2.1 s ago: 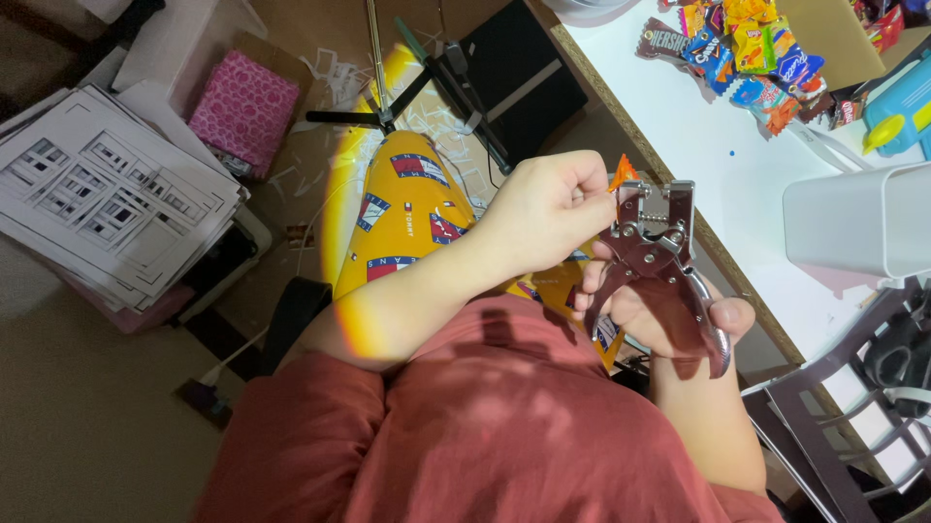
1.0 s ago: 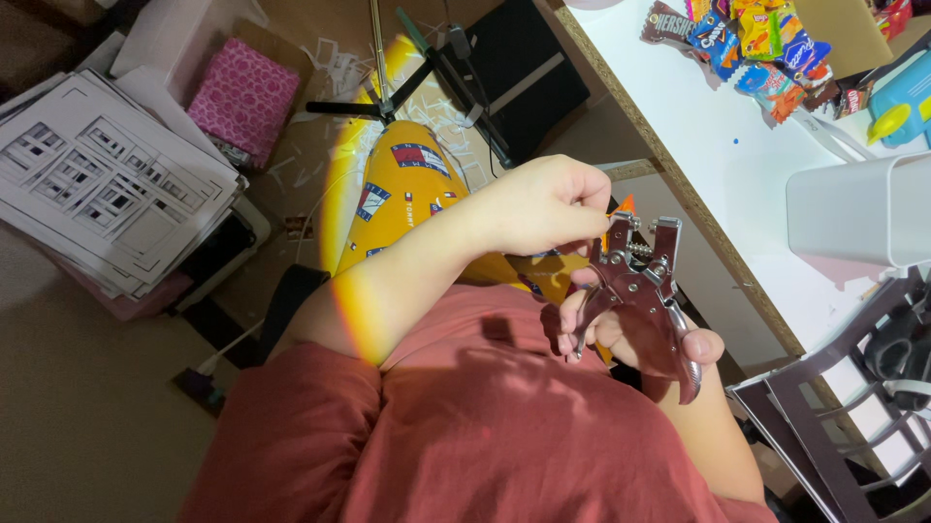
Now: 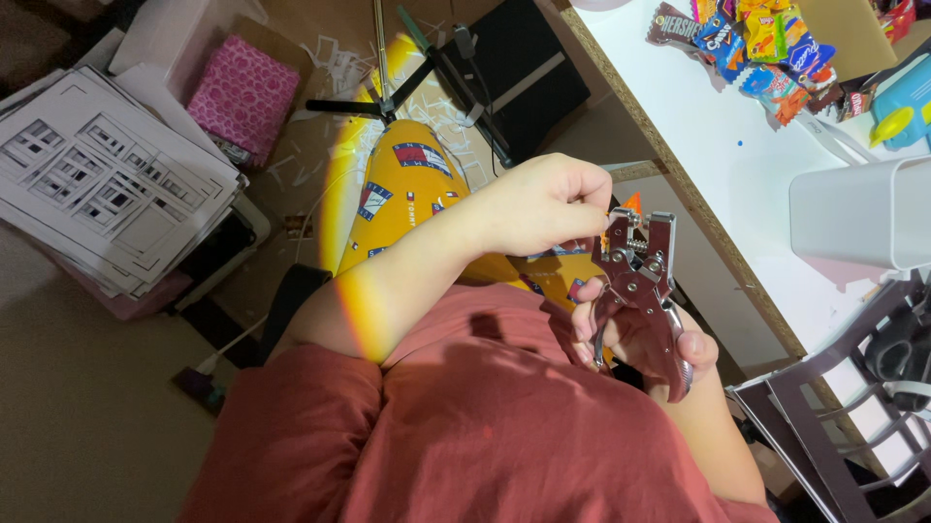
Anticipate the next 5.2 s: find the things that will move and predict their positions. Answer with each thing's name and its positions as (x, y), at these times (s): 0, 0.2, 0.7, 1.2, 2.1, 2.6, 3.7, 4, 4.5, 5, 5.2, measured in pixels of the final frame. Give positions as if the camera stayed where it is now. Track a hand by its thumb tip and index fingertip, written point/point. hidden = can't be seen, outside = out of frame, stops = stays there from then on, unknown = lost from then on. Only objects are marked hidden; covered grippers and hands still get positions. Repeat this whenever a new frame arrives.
orange mini snack packet: (628, 208) (636, 202) (631, 201) (634, 186) (634, 166) (646, 157) (651, 165) (654, 163) (661, 164) (659, 160) (668, 165)
metal eyelet punch pliers: (637, 278) (637, 275) (642, 278) (641, 281) (711, 136) (725, 132) stops
left hand: (599, 216)/(596, 235) (601, 215)/(601, 232) (607, 212)/(607, 227) (606, 206)/(596, 216) (610, 187)/(600, 197) (621, 176)/(614, 191) (620, 187)/(618, 196) (623, 188)/(625, 193) (630, 188)/(629, 195) stops
right hand: (697, 350)/(582, 296) (681, 355)/(585, 292) (706, 351)/(584, 267) (677, 336)/(597, 264) (695, 179)/(725, 161) (684, 183)/(708, 157) (918, 214)/(913, 195) (853, 213)/(854, 207) (836, 224)/(856, 217) unknown

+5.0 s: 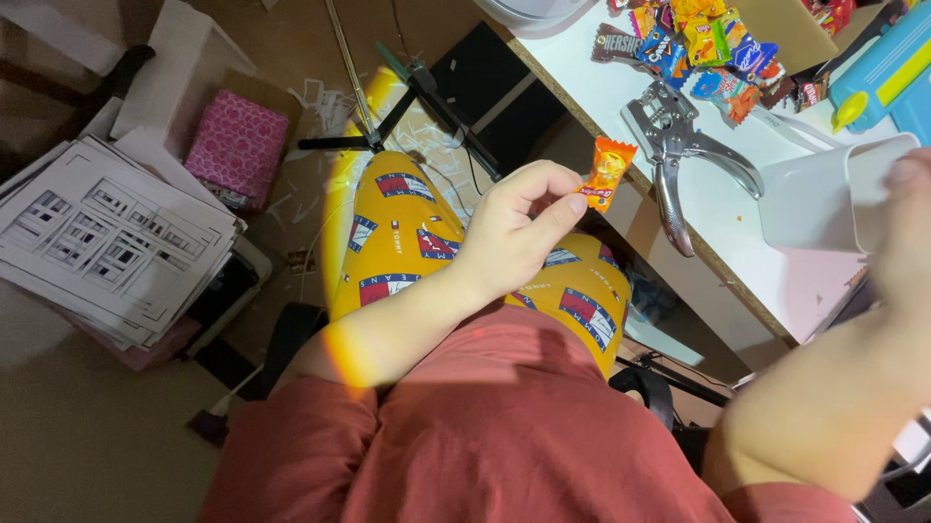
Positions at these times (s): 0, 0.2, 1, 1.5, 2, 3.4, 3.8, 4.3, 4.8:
orange mini snack packet: (607, 173) (613, 178) (607, 183) (617, 197) (612, 196) (596, 214) (578, 205) (568, 202) (546, 174)
small metal eyelet: hidden (658, 223) (602, 210) hidden hidden hidden hidden (592, 205) (574, 173)
left hand: (581, 200)/(583, 205) (586, 202)/(585, 211) (589, 209)/(592, 227) (583, 213)/(589, 227) (583, 213)/(592, 221) (603, 247)/(585, 172) (591, 227)/(581, 183) (574, 212)/(572, 184) (555, 197)/(547, 156)

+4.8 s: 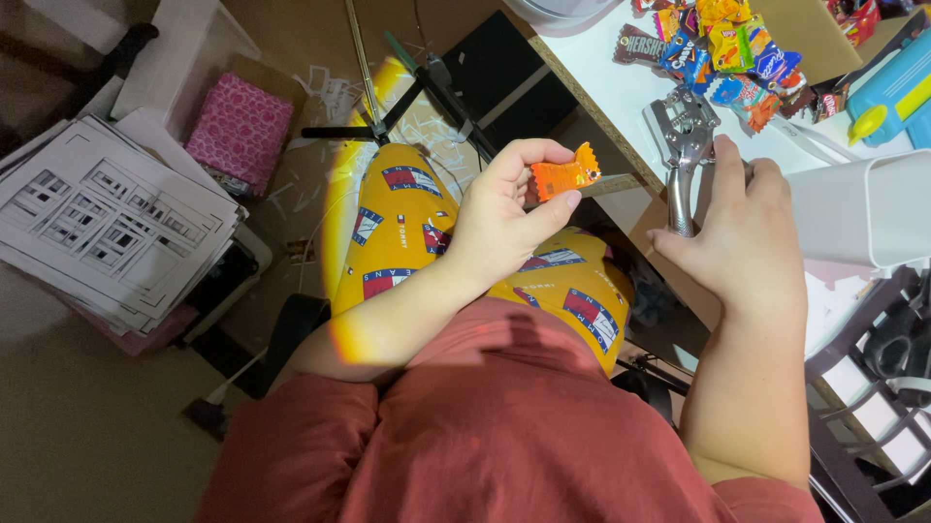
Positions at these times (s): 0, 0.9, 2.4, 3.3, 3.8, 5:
orange mini snack packet: (564, 174) (588, 194) (593, 200) (596, 209) (591, 207) (570, 190)
small metal eyelet: (594, 174) (617, 196) (623, 207) (621, 218) (617, 216) (596, 197)
left hand: (573, 198)/(567, 157) (596, 216)/(592, 175) (601, 225)/(598, 180) (603, 229)/(604, 186) (597, 228)/(599, 192) (580, 215)/(577, 175)
right hand: (651, 237)/(723, 139) (626, 204)/(639, 185) (629, 208)/(635, 209) (627, 207)/(634, 221) (630, 213)/(633, 217) (644, 210)/(726, 122)

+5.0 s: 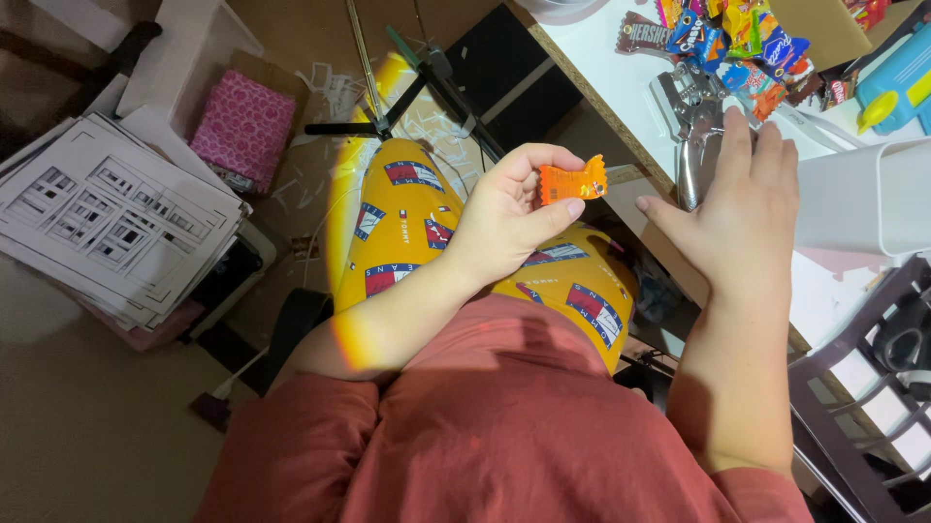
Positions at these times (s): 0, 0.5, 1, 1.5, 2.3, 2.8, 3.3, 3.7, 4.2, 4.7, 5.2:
orange mini snack packet: (572, 182) (576, 178) (565, 160) (550, 172) (537, 190) (528, 203) (547, 171) (553, 142) (595, 169) (583, 164) (575, 182)
metal eyelet punch pliers: (704, 121) (700, 131) (610, 247) (594, 246) (584, 261) (578, 270) (591, 256) (563, 233) (576, 245) (567, 245) (563, 256)
small metal eyelet: (598, 189) (602, 187) (594, 169) hidden hidden hidden hidden hidden hidden hidden hidden
left hand: (582, 208)/(579, 167) (582, 205)/(582, 163) (572, 186)/(571, 145) (556, 197)/(558, 168) (546, 214)/(552, 185) (527, 225)/(534, 206) (555, 221)/(558, 162) (598, 257)/(577, 202) (601, 275)/(577, 212) (597, 281)/(565, 208) (597, 303)/(577, 263)
right hand: (648, 202)/(731, 112) (666, 225)/(723, 117) (697, 342)/(595, 239) (687, 339)/(584, 256) (701, 334)/(580, 269) (694, 340)/(578, 271) (674, 345)/(602, 254) (573, 311)/(562, 236) (542, 305)/(537, 257) (532, 296)/(529, 284) (525, 289)/(521, 269)

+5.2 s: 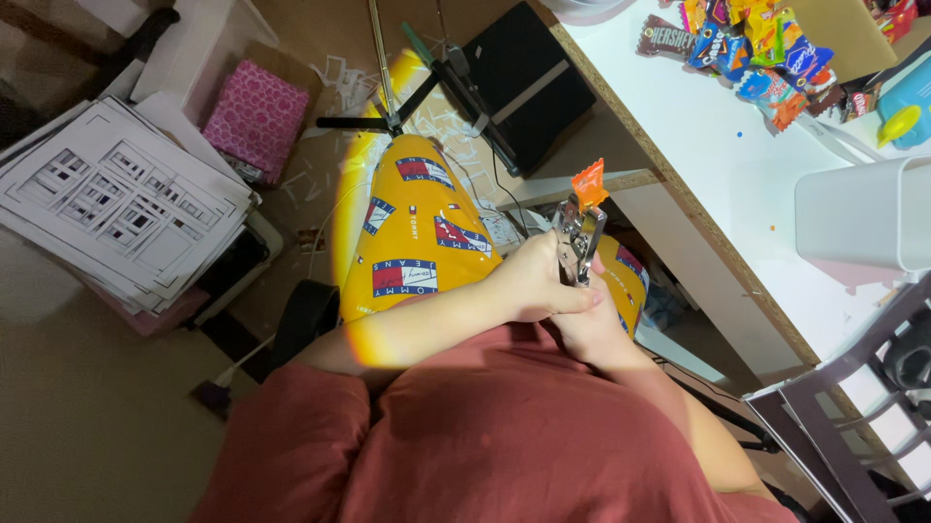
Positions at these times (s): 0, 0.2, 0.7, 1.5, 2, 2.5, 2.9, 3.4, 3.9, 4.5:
orange mini snack packet: (589, 185) (592, 169) (583, 173) (562, 158) (573, 170) (560, 162) (538, 144) (535, 129) (552, 129) (529, 127)
small metal eyelet: hidden hidden hidden hidden hidden hidden (556, 164) (554, 139) stops
left hand: (607, 307)/(588, 267) (607, 295)/(581, 251) (594, 201)/(599, 162) (565, 162)/(579, 153) (576, 174)/(588, 167) (571, 170)/(577, 161) (548, 139)/(565, 135) (527, 137)/(550, 114) (542, 137)/(560, 127) (521, 133)/(556, 98)
right hand: (534, 290)/(530, 270) (536, 290)/(534, 270) (574, 337)/(522, 271) (624, 351)/(536, 259) (612, 359)/(528, 270) (619, 355)/(529, 270) (626, 345)/(531, 265) (625, 338)/(533, 261) (625, 336)/(534, 261) (615, 325)/(539, 263)

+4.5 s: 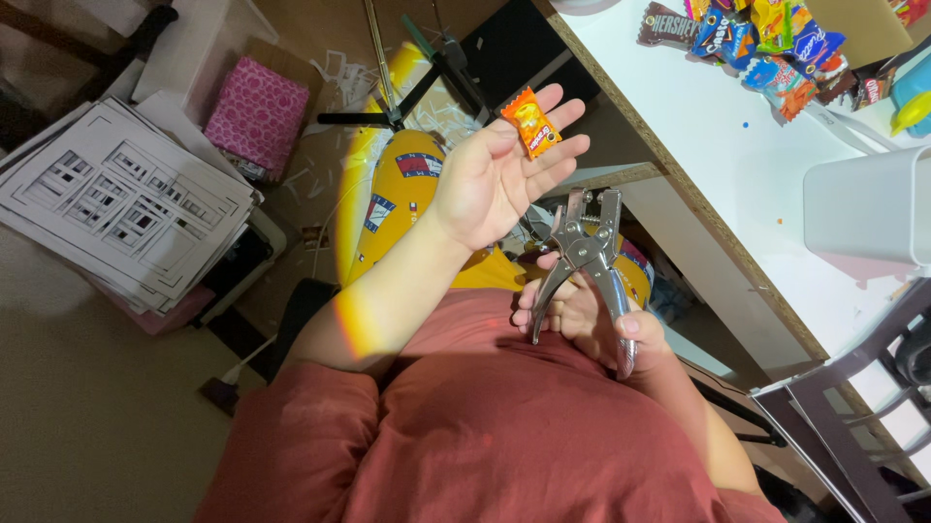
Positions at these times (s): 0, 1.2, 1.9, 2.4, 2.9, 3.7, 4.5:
orange mini snack packet: (529, 123) (546, 135) (556, 158) (547, 146) (573, 146) (573, 172) (569, 182)
left hand: (520, 131)/(557, 94) (535, 143)/(558, 121) (553, 161)/(573, 151) (545, 149)/(555, 142) (557, 155)/(559, 145) (572, 177)/(576, 171) (573, 182)/(570, 179)
right hand: (617, 327)/(540, 262) (626, 333)/(536, 261) (640, 357)/(543, 268) (628, 350)/(535, 275) (622, 339)/(531, 268) (624, 339)/(534, 266) (658, 332)/(534, 279)

